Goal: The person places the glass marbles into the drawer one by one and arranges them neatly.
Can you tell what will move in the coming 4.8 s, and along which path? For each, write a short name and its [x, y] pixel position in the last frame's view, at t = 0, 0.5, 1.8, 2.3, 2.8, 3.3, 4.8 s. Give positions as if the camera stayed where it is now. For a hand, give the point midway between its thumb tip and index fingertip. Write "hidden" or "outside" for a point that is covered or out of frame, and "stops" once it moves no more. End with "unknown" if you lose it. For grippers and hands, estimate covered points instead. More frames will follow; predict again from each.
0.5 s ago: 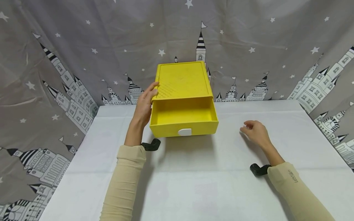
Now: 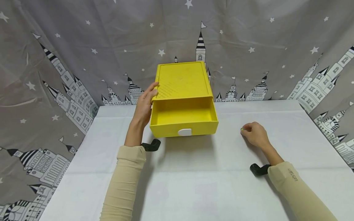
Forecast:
small yellow-green glass marble: [242, 129] [241, 129] [242, 130] [243, 128] [242, 126] [237, 126] [219, 116]
right hand: [236, 130] [236, 131] [236, 130] [237, 129] [235, 126] [230, 126] [212, 117]

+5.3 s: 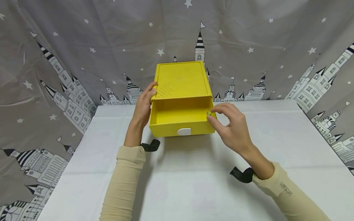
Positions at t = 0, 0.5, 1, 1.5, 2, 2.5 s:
yellow plastic drawer with white handle: [184, 122] [184, 122] [184, 122] [184, 121] [183, 111] [183, 103]
right hand: [203, 115] [203, 116] [202, 114] [203, 110] [200, 100] [196, 93]

